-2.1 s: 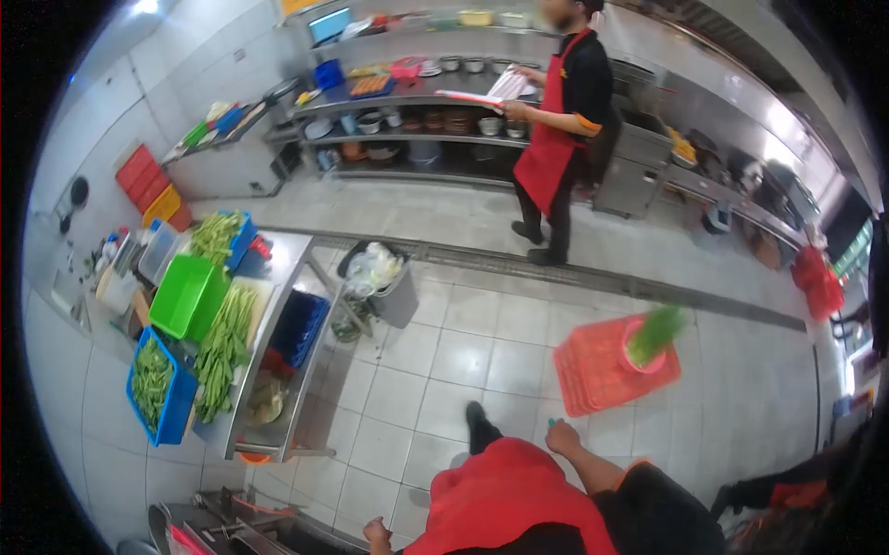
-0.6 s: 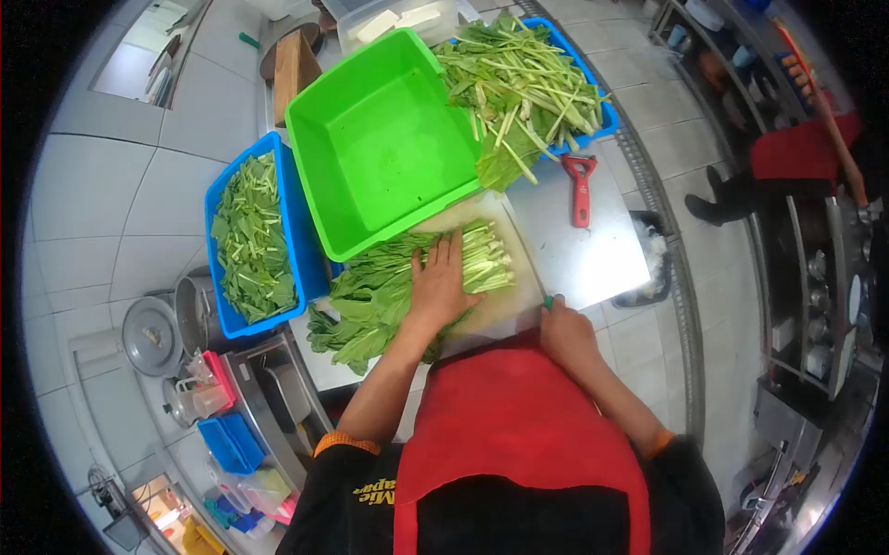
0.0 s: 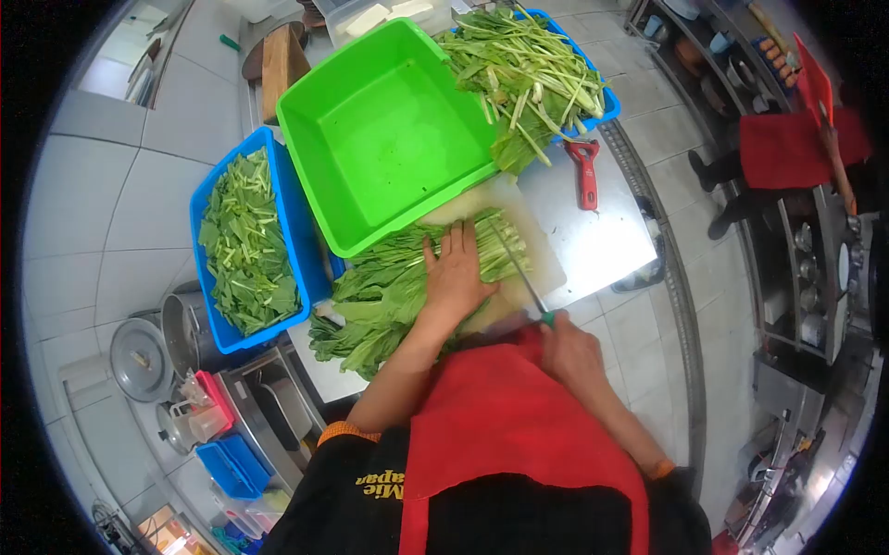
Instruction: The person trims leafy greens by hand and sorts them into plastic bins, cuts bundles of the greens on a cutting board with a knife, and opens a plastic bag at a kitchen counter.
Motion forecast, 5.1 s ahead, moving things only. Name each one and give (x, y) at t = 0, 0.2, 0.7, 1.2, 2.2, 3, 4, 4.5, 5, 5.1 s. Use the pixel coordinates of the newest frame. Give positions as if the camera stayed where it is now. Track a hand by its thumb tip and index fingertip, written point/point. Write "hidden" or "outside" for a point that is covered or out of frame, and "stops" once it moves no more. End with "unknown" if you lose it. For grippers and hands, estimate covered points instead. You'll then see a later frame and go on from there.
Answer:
green-handled knife: (525, 279) (515, 278) (505, 262) (508, 263) (515, 283) (591, 256) (576, 240) stops
bunch of leafy greens: (410, 289) (411, 288) (411, 294) (410, 298) (401, 298) (406, 294) (392, 297) stops
right hand: (547, 324)/(558, 322) (530, 326)/(543, 326) (520, 307)/(536, 308) (518, 295)/(533, 296) (528, 319)/(542, 318) (601, 310)/(612, 298) (471, 186)/(469, 185) (477, 198)/(474, 194) (470, 219)/(458, 208) (481, 228)/(467, 214)

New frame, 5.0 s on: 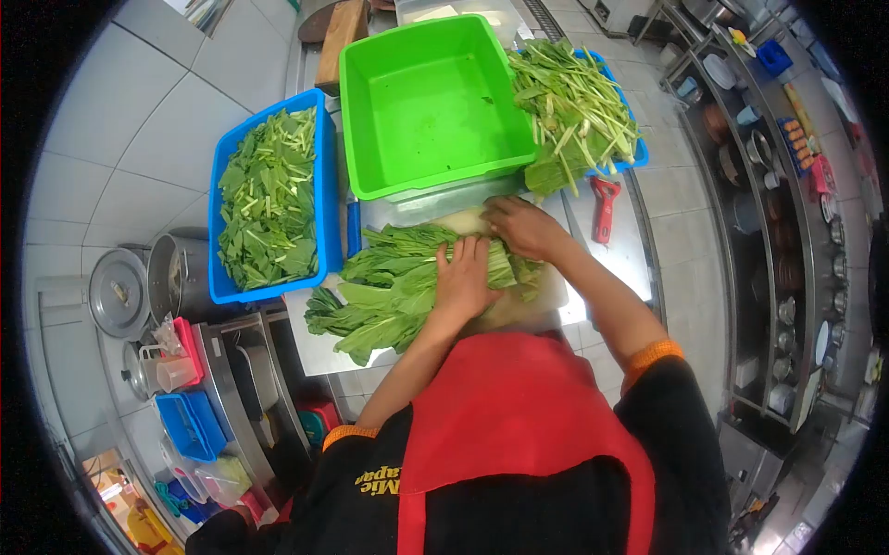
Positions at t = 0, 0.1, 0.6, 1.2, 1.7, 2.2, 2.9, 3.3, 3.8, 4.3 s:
bunch of leafy greens: (403, 289) (403, 288) (400, 285) (405, 283) (404, 285) (422, 296) (447, 293) (447, 293) hidden hidden
left hand: (499, 287)/(487, 236) (500, 286)/(487, 235) (501, 282)/(490, 233) (505, 285)/(496, 237) (508, 291)/(499, 239) (518, 308)/(514, 240) (549, 391)/(539, 391) (634, 307)/(626, 307) (769, 217)/(766, 211) (830, 128)/(830, 126)
right hand: (497, 227)/(487, 214) (506, 237)/(495, 222) (523, 300)/(513, 240) (527, 283)/(529, 256) (523, 302)/(518, 255) (624, 339)/(643, 325) (612, 445)/(611, 445) (683, 402)/(682, 402) (771, 290)/(767, 297) (832, 170)/(832, 170)

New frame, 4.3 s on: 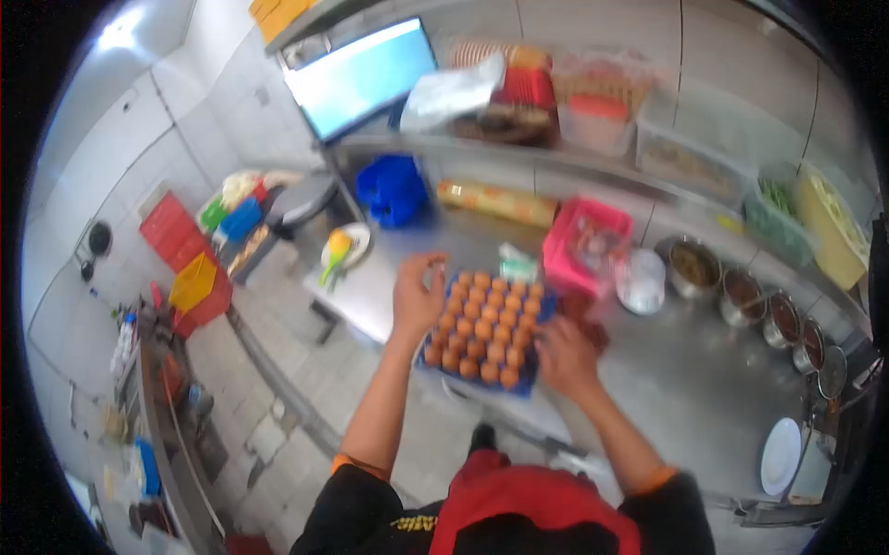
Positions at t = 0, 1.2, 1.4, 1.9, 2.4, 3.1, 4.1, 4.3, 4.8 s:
single translucent plastic bag: hidden (437, 91) (435, 89) (446, 68) (499, 70) (636, 387) hidden hidden hidden
bundle of white plastic bags: (451, 92) (426, 100) (424, 99) (430, 92) (467, 88) (481, 106) hidden hidden hidden
left hand: (440, 266)/(440, 258) (422, 96)/(422, 90) (422, 91)/(422, 87) (420, 98)/(419, 83) (453, 117)/(459, 110) (498, 198)/(518, 169) unknown
right hand: (540, 344)/(543, 339) (439, 97)/(443, 95) (437, 92)/(442, 92) (464, 63)/(473, 66) (559, 42)/(549, 46) (719, 428)/(719, 423) unknown

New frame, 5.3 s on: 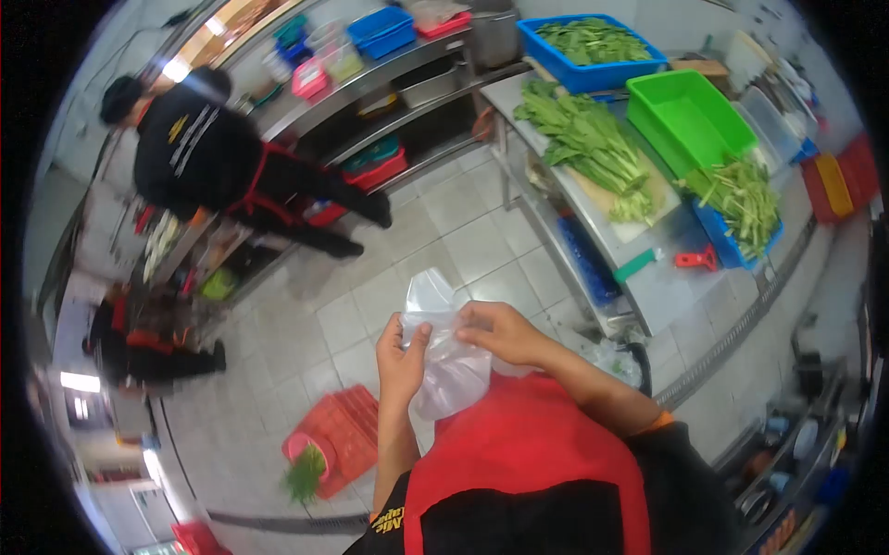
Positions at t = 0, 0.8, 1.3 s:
single translucent plastic bag: (444, 354) (537, 170) (513, 170)
left hand: (430, 320)/(426, 317) (497, 165)/(495, 147) (485, 158)/(480, 138)
right hand: (458, 331)/(462, 330) (561, 152)/(557, 163) (618, 203)/(649, 163)

